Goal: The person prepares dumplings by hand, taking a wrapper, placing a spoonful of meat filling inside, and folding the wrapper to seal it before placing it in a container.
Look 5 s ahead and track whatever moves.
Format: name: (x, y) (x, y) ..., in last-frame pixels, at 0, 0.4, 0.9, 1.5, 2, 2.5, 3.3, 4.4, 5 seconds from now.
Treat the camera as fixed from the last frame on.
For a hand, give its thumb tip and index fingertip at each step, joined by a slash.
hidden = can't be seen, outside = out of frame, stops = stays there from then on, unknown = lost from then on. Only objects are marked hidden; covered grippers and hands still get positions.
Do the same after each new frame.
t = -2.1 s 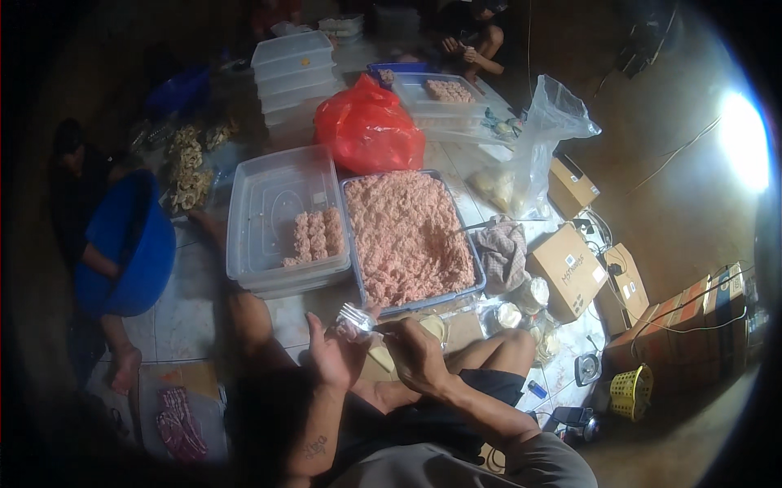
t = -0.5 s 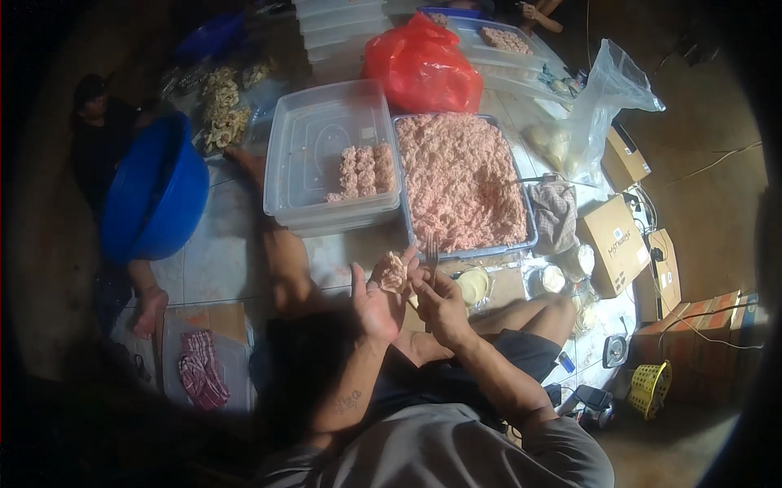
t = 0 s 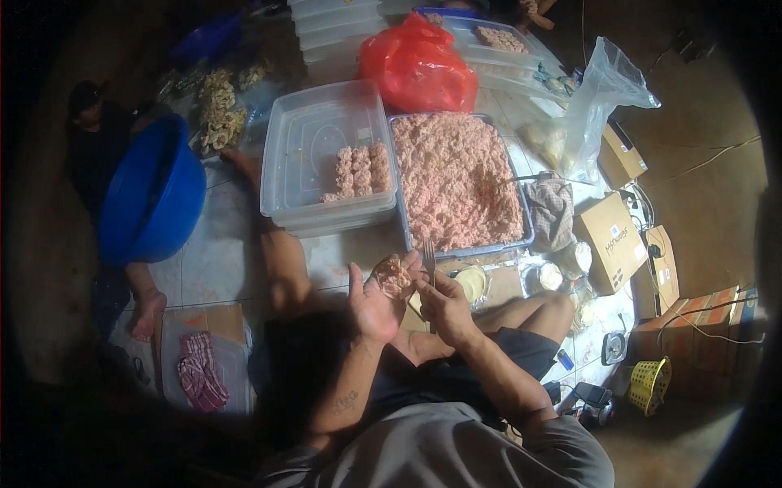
metal fork: (430, 268) (432, 273) (425, 297) (439, 273) (450, 250) (424, 283) (410, 302) (444, 259) (438, 289)
dumpling wrapper with meat filling: (393, 277) (380, 266) (401, 285) (393, 292) (399, 288) (386, 284) (385, 294) (387, 268) (383, 276)
left hand: (348, 265)/(399, 255) (334, 256)/(384, 244) (350, 263)/(402, 263) (367, 270)/(403, 274) (354, 264)/(409, 267) (344, 262)/(402, 257) (347, 267)/(393, 270) (409, 280)/(401, 264) (415, 283)/(395, 268)
right hand: (420, 281)/(410, 273) (458, 290)/(453, 277) (446, 311)/(430, 299) (466, 234)/(470, 238) (470, 258)/(459, 250) (448, 300)/(433, 284) (432, 318)/(417, 302) (444, 275)/(437, 278) (443, 298)/(438, 303)

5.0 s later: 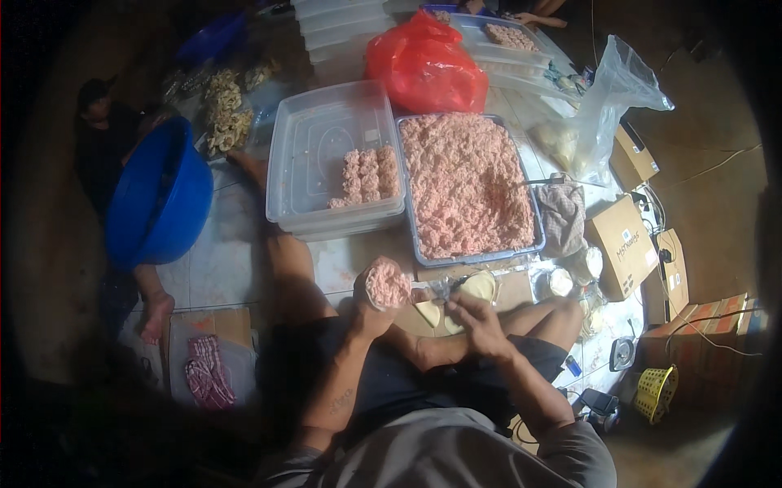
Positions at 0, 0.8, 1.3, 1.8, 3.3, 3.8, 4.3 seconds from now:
metal fork: (444, 296) (422, 301) (477, 252) (454, 308) (451, 290) (448, 299) (430, 304)
dumpling wrapper with meat filling: (387, 284) (346, 264) (354, 275) (404, 284) (386, 295) (394, 301) (401, 297)
left hand: (420, 291)/(400, 276) (317, 278)/(356, 245) (328, 286)/(372, 256) (439, 305)/(418, 272) (422, 298)/(401, 286) (411, 324)/(408, 298) (420, 302)/(407, 289)
right hand: (449, 306)/(444, 310) (432, 315)/(426, 304) (484, 271)/(481, 266) (463, 313)/(455, 316) (457, 308)/(451, 295) (469, 312)/(461, 303) (452, 311)/(449, 307)

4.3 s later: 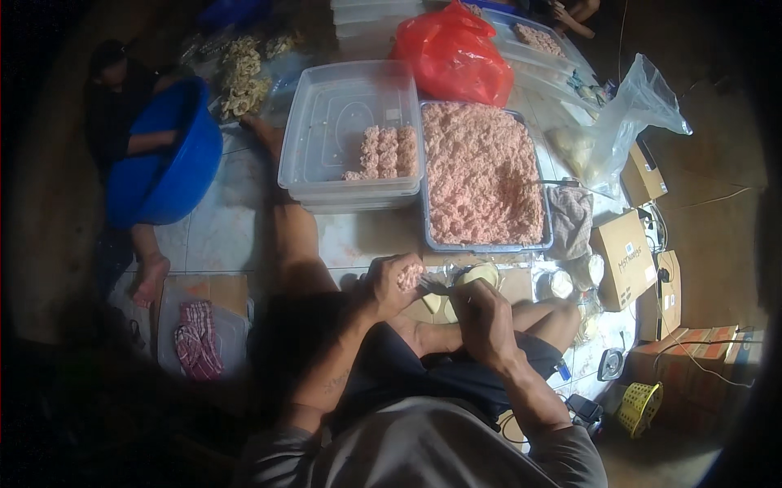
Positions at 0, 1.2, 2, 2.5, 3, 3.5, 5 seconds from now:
metal fork: (440, 288) (454, 283) (439, 294) (457, 278) hidden hidden hidden
dumpling wrapper with meat filling: (409, 278) (420, 288) (419, 284) (408, 268) (385, 254) (327, 140) (350, 163)
left hand: (428, 285)/(416, 271) (446, 297)/(433, 281) (438, 292)/(432, 270) (436, 286)/(426, 270) (410, 279)/(404, 247) (347, 148)/(331, 141) (441, 300)/(444, 286)
right hand: (461, 298)/(458, 294) (470, 300)/(471, 295) (467, 304)/(467, 299) (469, 294)/(469, 296) (517, 282)/(519, 275) (538, 284)/(544, 277) (475, 210)/(474, 210)

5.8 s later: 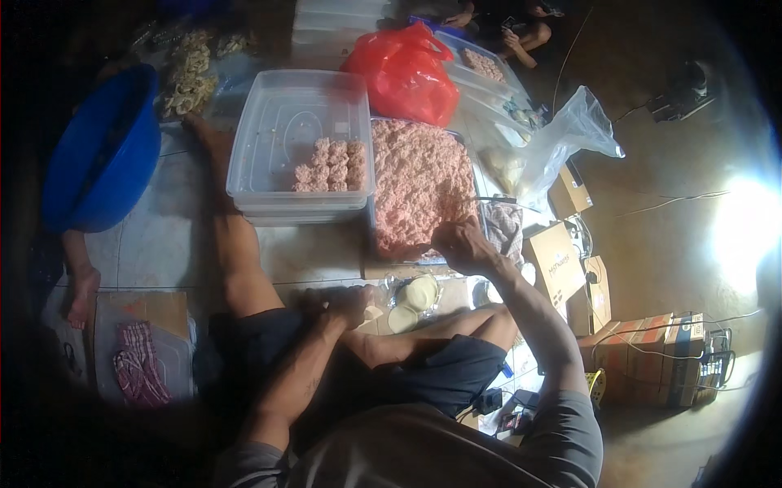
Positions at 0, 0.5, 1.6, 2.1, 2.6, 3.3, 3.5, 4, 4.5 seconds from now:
metal fork: (428, 248) (419, 246) (434, 260) (417, 277) (390, 285) (406, 234) (405, 264) (378, 301) (380, 289)
dumpling wrapper with meat filling: (371, 312) (377, 308) (425, 244) (353, 258) (353, 291) (341, 305) (349, 292) (342, 289) (356, 299)
left hand: (370, 314)/(368, 301) (380, 313)/(369, 305) (367, 219)/(417, 220) (316, 230)/(371, 224) (314, 248)/(383, 271) (308, 267)/(353, 274) (314, 257)/(370, 258) (308, 254)/(365, 262) (313, 256)/(376, 269)
right hand: (442, 238)/(445, 244) (429, 241)/(430, 247) (448, 264)/(450, 261) (430, 294)/(421, 280) (416, 303)/(399, 287) (427, 243)/(414, 240) (424, 275)/(414, 266) (406, 317)/(388, 299) (411, 305)/(393, 289)

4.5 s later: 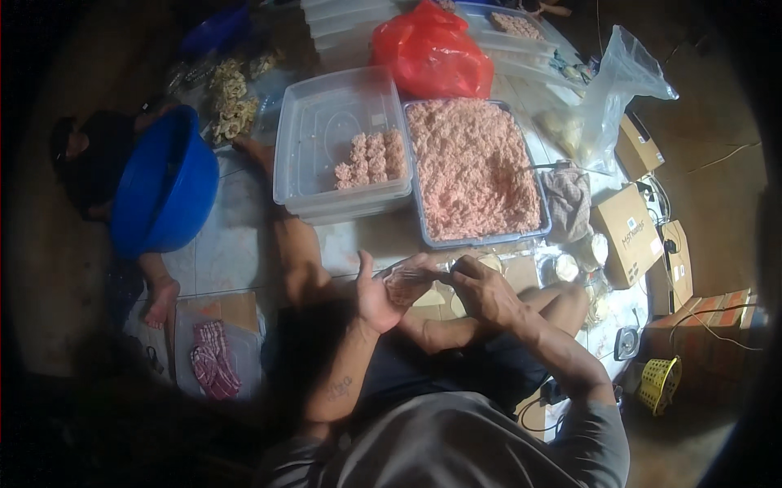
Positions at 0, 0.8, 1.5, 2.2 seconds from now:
metal fork: (428, 274) (420, 258) (454, 260) (460, 273)
dumpling wrapper with meat filling: (406, 285) (408, 285) (401, 278) (415, 257)
left hand: (360, 249)/(424, 255) (349, 257)/(412, 247) (364, 251)/(413, 248) (430, 270)/(421, 260)
right hand: (462, 288)/(441, 274) (444, 279)/(445, 272) (457, 269)/(458, 267) (463, 282)/(455, 285)

